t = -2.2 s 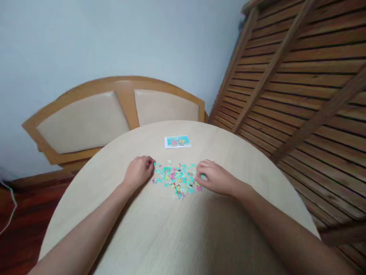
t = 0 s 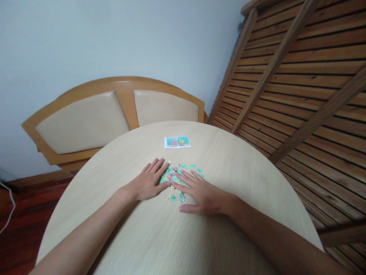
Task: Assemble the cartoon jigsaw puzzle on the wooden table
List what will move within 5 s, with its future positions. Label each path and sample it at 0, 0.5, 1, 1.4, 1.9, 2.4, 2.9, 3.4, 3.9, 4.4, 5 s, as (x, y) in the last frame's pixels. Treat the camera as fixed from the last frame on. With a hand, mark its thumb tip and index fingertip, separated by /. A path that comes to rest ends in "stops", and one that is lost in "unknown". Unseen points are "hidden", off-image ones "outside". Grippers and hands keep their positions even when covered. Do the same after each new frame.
left hand: (171, 182)/(169, 163) (169, 176)/(170, 162) (170, 177)/(169, 162) (170, 172)/(167, 161) (170, 173)/(166, 160) (176, 181)/(174, 163) (180, 187)/(177, 166) (176, 179)/(174, 165) (180, 183)/(178, 168) (177, 180)/(176, 164) (163, 169)/(164, 161)
right hand: (180, 213)/(172, 184) (180, 202)/(176, 175) (183, 193)/(179, 169) (180, 196)/(175, 172) (182, 194)/(181, 172) (184, 208)/(174, 181) (193, 194)/(181, 187) (191, 190)/(184, 176) (189, 190)/(186, 168) (188, 197)/(184, 169) (190, 189)/(189, 164)

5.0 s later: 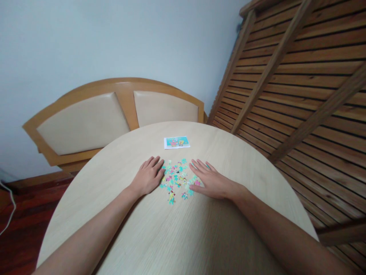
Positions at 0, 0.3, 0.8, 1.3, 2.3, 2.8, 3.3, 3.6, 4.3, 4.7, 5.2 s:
pile of loose jigsaw pieces: (178, 178) (178, 178) (177, 178) (179, 177) (180, 175) (181, 176) (184, 174) (186, 175) (180, 173) stops
left hand: (163, 169)/(164, 161) (163, 171)/(161, 159) (157, 174)/(153, 159) (165, 174)/(160, 159) (175, 180)/(170, 162) (182, 190)/(175, 165) (177, 188)/(175, 164) (184, 194)/(181, 167) (158, 167)/(158, 165) (159, 167)/(159, 168) (165, 169)/(162, 167)
right hand: (189, 189)/(188, 165) (189, 188)/(189, 164) (196, 184)/(198, 160) (190, 189)/(188, 166) (187, 185)/(186, 166) (184, 187)/(186, 166) (201, 171)/(199, 160) (201, 179)/(200, 162) (206, 168)/(202, 166) (209, 167)/(205, 167) (211, 171)/(213, 172)

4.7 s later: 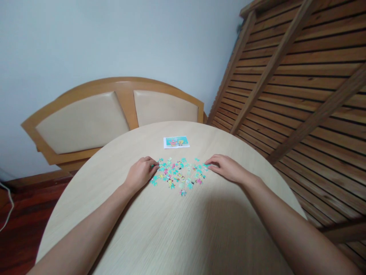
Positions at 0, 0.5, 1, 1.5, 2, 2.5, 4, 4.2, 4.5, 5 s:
left hand: (159, 166)/(159, 167) (165, 168)/(161, 167) (179, 186)/(174, 166) (174, 174)/(171, 165) (176, 190)/(180, 190) (179, 213)/(187, 209) (178, 211)/(189, 199) stops
right hand: (208, 166)/(204, 166) (210, 170)/(212, 171) (208, 171)/(203, 170) (221, 188)/(220, 191) (186, 196)/(191, 196) (198, 189)/(196, 193) (185, 184)/(182, 184) (185, 184)/(183, 185) stops

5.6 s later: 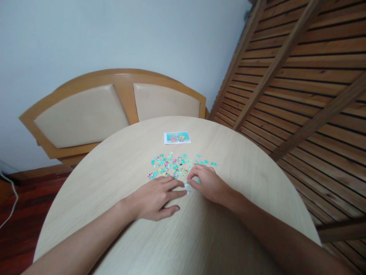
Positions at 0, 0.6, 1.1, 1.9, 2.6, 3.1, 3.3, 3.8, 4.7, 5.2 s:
pale green jigsaw piece: (188, 186) (187, 186) (188, 186) (186, 184) (188, 184) (195, 164) (194, 165) hidden hidden hidden
turquoise jigsaw piece: hidden hidden hidden hidden hidden hidden hidden hidden (168, 171) (178, 176)
left hand: (179, 209)/(188, 195) (179, 210)/(189, 196) (179, 207)/(188, 197) (179, 209)/(188, 197) (178, 210)/(189, 196) (180, 207)/(189, 196) (181, 199)/(187, 197) (164, 171)/(165, 167) (168, 170)/(170, 171) (176, 175)/(176, 176)
right hand: (190, 180)/(188, 182) (189, 181)/(186, 183) (189, 180)/(187, 183) (188, 182)/(186, 183) (187, 183)/(185, 185) (196, 164)/(195, 166) (195, 166)/(193, 166) (189, 177)/(184, 171) (187, 176)/(182, 169) (181, 177)/(175, 175)

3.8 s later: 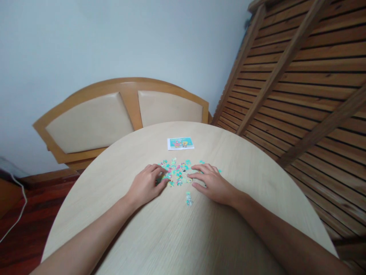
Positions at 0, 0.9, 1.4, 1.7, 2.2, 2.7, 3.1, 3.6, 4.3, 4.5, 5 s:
turquoise jigsaw piece: hidden (172, 178) (182, 183) (185, 182) (194, 185) stops
teal patterned jigsaw piece: hidden hidden hidden hidden hidden hidden hidden hidden hidden (161, 173) (179, 182)
left hand: (168, 178)/(168, 174) (171, 177)/(173, 178) (180, 183)/(180, 183) (174, 179)/(176, 179) (156, 172)/(158, 172) (154, 170)/(155, 169) (155, 181)/(153, 180) (159, 173)/(161, 171) (161, 173)/(160, 173) (160, 174)/(161, 174) (178, 181)/(178, 182)
right hand: (193, 184)/(187, 178) (191, 183)/(186, 176) (184, 185)/(179, 182) (187, 183)/(183, 180) (195, 187)/(193, 185) (198, 189)/(194, 183) (202, 183)/(198, 177) (202, 184)/(197, 178) (202, 184)/(197, 179) (202, 184)/(197, 179) (192, 185)/(189, 182)

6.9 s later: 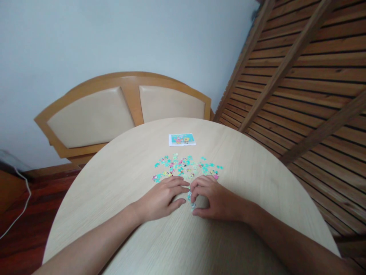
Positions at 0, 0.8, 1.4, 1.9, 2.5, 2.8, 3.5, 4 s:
teal and pink jigsaw piece: (193, 206) (194, 216) stops
left hand: (186, 201)/(194, 195) (155, 172)/(159, 172) (156, 178)/(158, 175) (169, 179)/(173, 175) (163, 170)/(167, 166) (165, 167)/(167, 164) (162, 169)/(166, 167) (190, 182)/(189, 183)
right hand: (194, 216)/(193, 204) (200, 192)/(202, 187) (202, 185)/(204, 183) (206, 176)/(204, 171) (208, 175)/(205, 172) (208, 175)/(205, 171) (207, 175)/(204, 172) (189, 189)/(189, 187)

